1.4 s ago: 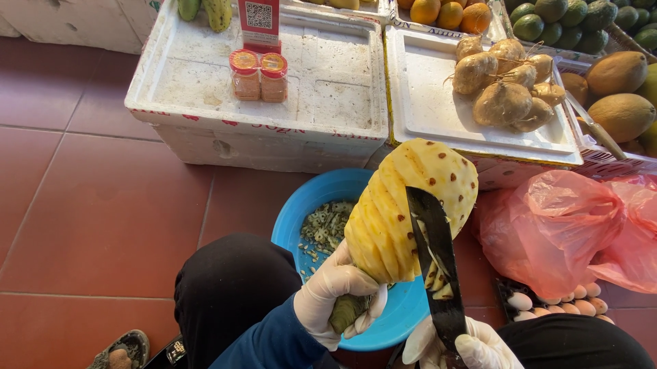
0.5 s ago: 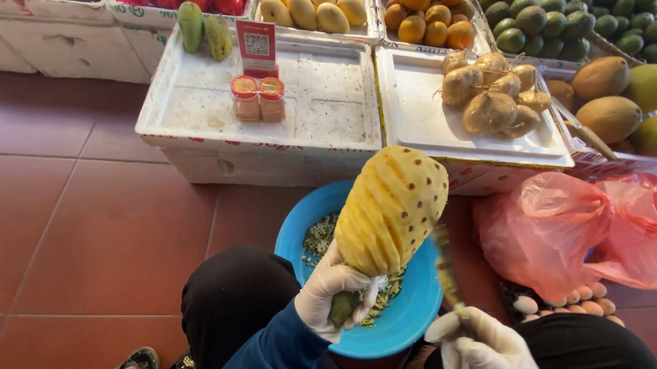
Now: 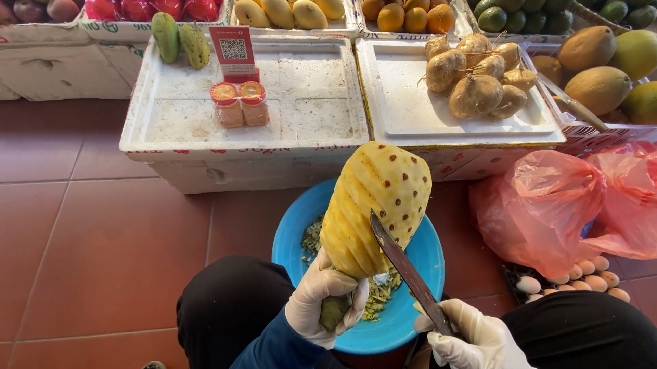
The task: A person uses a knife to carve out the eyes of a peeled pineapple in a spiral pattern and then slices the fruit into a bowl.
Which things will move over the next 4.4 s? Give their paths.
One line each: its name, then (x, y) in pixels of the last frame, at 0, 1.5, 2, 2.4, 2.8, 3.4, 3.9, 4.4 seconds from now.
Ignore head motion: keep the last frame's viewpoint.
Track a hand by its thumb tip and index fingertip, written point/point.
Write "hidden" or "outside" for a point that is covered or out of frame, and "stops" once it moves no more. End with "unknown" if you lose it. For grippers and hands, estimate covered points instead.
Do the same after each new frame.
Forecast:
peeled yellow pineapple: (375, 210) (384, 222) (397, 233) (376, 214) (364, 209) stops
large dark-bladed knife: (413, 279) (445, 274) (445, 266) (480, 260) (450, 270) (401, 289) (397, 293) (396, 296)
left hand: (351, 284)/(376, 250) (353, 299)/(381, 256) (359, 308)/(381, 252) (359, 292)/(362, 228) (347, 284)/(363, 235) (337, 278)/(374, 266) (338, 283)/(378, 268) (342, 286)/(381, 274)
right hand: (432, 333)/(418, 324) (455, 333)/(460, 336) (477, 318)/(442, 309) (501, 299)/(509, 284) (471, 323)/(446, 313) (427, 352)/(415, 325) (428, 358)/(415, 334) (422, 363)/(414, 346)

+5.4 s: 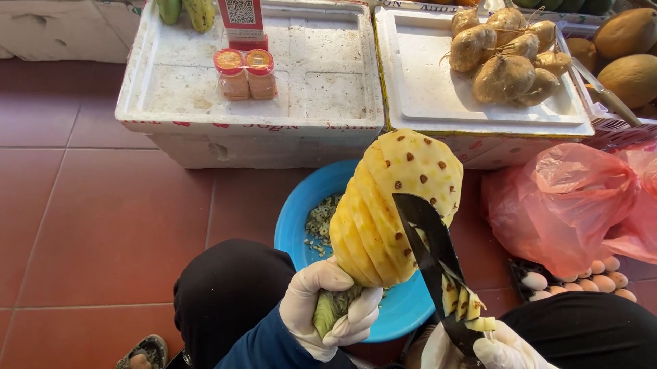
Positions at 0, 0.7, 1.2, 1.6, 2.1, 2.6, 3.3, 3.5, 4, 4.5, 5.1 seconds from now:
peeled yellow pineapple: (394, 209) (395, 202) (379, 195) (366, 190) (374, 195) (383, 204) (400, 218) (410, 221) (355, 196) (357, 214) (335, 239)
large dark-bladed knife: (443, 274) (427, 244) (489, 242) (441, 266) (401, 287) (401, 273) (446, 289) (436, 264) (436, 263) (420, 265) (470, 279)
left hand: (349, 280)/(396, 279) (356, 276)/(403, 266) (358, 269)/(391, 242) (342, 258)/(357, 283) (334, 268)/(379, 259) (341, 272)/(389, 275) (347, 287)/(376, 313) (359, 291)/(378, 321) (341, 264)/(353, 285) (350, 257)/(339, 228) (323, 270)/(307, 231)
right hand: (476, 338)/(439, 323) (459, 307)/(413, 333) (497, 317)/(441, 317) (461, 327)/(426, 334) (435, 349)/(418, 322) (427, 335)/(413, 329) (481, 347)/(432, 354) (477, 338)/(425, 350) (442, 282)/(456, 258) (424, 319)/(415, 304) (504, 295)/(486, 278)

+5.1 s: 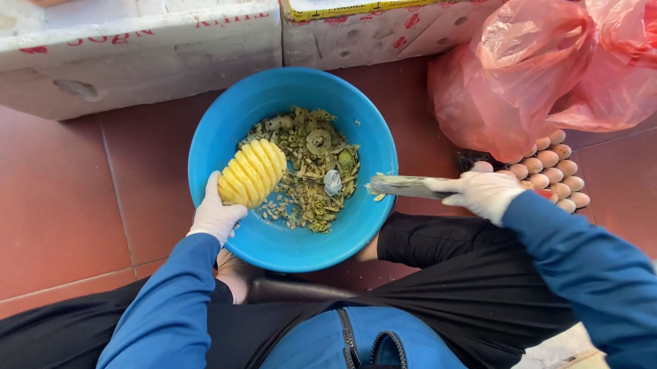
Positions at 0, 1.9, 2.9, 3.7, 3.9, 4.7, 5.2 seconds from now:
peeled yellow pineapple: (251, 174) (328, 204) (332, 156) (279, 153) (283, 157) (289, 178) (293, 186)
large dark-bladed knife: (409, 187) hidden (394, 216) (341, 211) (338, 209) (360, 218) (346, 223)
left hand: (241, 214)/(216, 172) (297, 269)/(317, 226) (329, 250)/(261, 143) (290, 238)/(225, 148) (290, 244)/(225, 151) (270, 270)/(233, 155) (265, 287)/(240, 163)

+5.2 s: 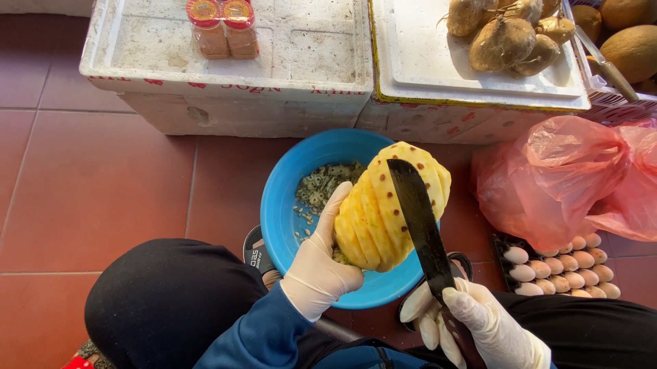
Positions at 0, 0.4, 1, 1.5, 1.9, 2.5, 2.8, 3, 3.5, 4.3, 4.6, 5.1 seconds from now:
peeled yellow pineapple: (390, 207) (398, 217) (369, 188) (370, 188) (376, 192) (388, 192) (387, 189) (399, 202) (376, 196) (385, 204) (395, 209) (374, 190)
large dark-bladed knife: (427, 244) (427, 231) (396, 237) (394, 235) (393, 223) (406, 227) (404, 217) (417, 225) (423, 234) (423, 225) (428, 211) (453, 221)
left hand: (353, 282)/(349, 183) (354, 280)/(353, 186) (341, 249)/(313, 171) (344, 250)/(311, 173) (338, 256)/(314, 184) (335, 250)/(327, 190) (333, 243)/(327, 188) (347, 263)/(340, 183) (343, 261)/(325, 175) (339, 267)/(334, 186) (341, 270)/(348, 192) (352, 258)/(327, 173)
right hand: (451, 290)/(406, 316) (446, 280)/(404, 305) (403, 289)/(405, 290) (402, 288)/(404, 290) (394, 270)/(394, 273) (406, 281)/(399, 278) (402, 271)/(390, 274) (415, 285)/(404, 280) (441, 284)/(396, 313) (435, 276)/(390, 303) (442, 258)/(394, 286) (468, 272)/(452, 271)

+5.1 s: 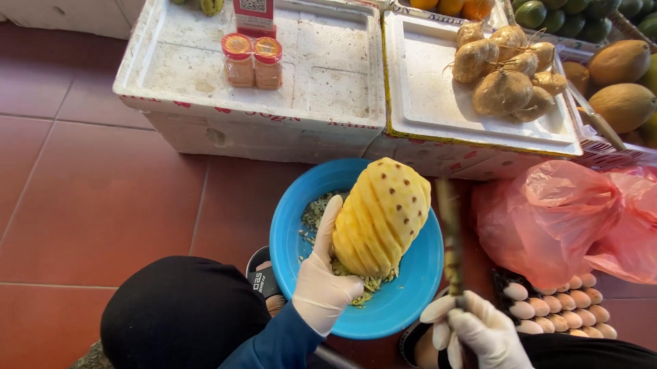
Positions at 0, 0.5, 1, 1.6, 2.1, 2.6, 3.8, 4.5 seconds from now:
peeled yellow pineapple: (381, 217) (376, 219) (370, 216) (378, 221) (385, 226) (379, 221) (400, 252) (374, 218)
large dark-bladed knife: (452, 251) (409, 274) (417, 279) (406, 275) (407, 276) (423, 285) (433, 256) (403, 262)
left hand: (358, 282)/(338, 200) (352, 294)/(337, 205) (350, 290)/(336, 206) (354, 295)/(341, 209) (354, 303)/(348, 205) (353, 287)/(339, 201) (358, 311)/(365, 216) (346, 284)/(330, 197)
right hand: (466, 301)/(450, 301) (421, 325)/(426, 329) (433, 333)/(414, 352) (424, 329)/(426, 339) (418, 327)/(418, 327) (424, 325)/(409, 332) (450, 306)/(408, 336) (414, 315)/(409, 317)

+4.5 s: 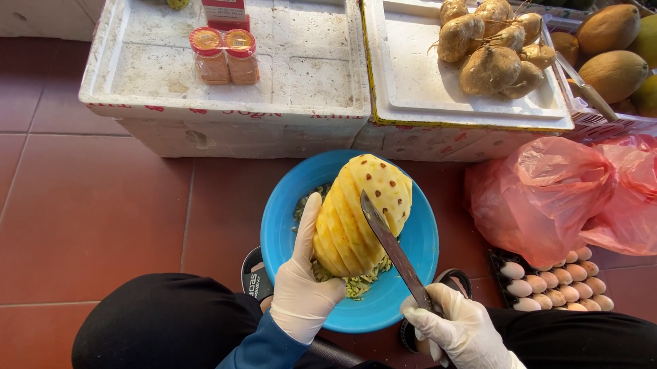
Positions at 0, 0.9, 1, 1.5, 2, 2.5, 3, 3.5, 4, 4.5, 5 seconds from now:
peeled yellow pineapple: (362, 216) (374, 223) (373, 222) (361, 222) (367, 222) (378, 230) (366, 221) (363, 220) (365, 224) (357, 214) (354, 211)
large dark-bladed knife: (397, 256) (394, 240) (392, 239) (419, 245) (418, 243) (421, 232) (385, 257) (405, 237) (403, 239) (408, 245) (389, 244)
left hand: (338, 286)/(315, 198) (344, 281)/(317, 208) (344, 281)/(319, 208) (342, 287)/(318, 202) (345, 288)/(322, 202) (336, 297)/(331, 210) (333, 278)/(313, 209) (333, 280)/(313, 205) (332, 286)/(317, 206) (320, 271)/(307, 211) (324, 259)/(297, 219)
right hand: (410, 311)/(406, 312) (395, 291)/(393, 290) (395, 288)/(393, 286) (433, 295)/(397, 324) (435, 294)/(395, 323) (436, 281)/(394, 311) (399, 313)/(393, 313) (418, 286)/(397, 298) (413, 289)/(396, 300) (434, 289)/(402, 313) (402, 300)/(398, 303)

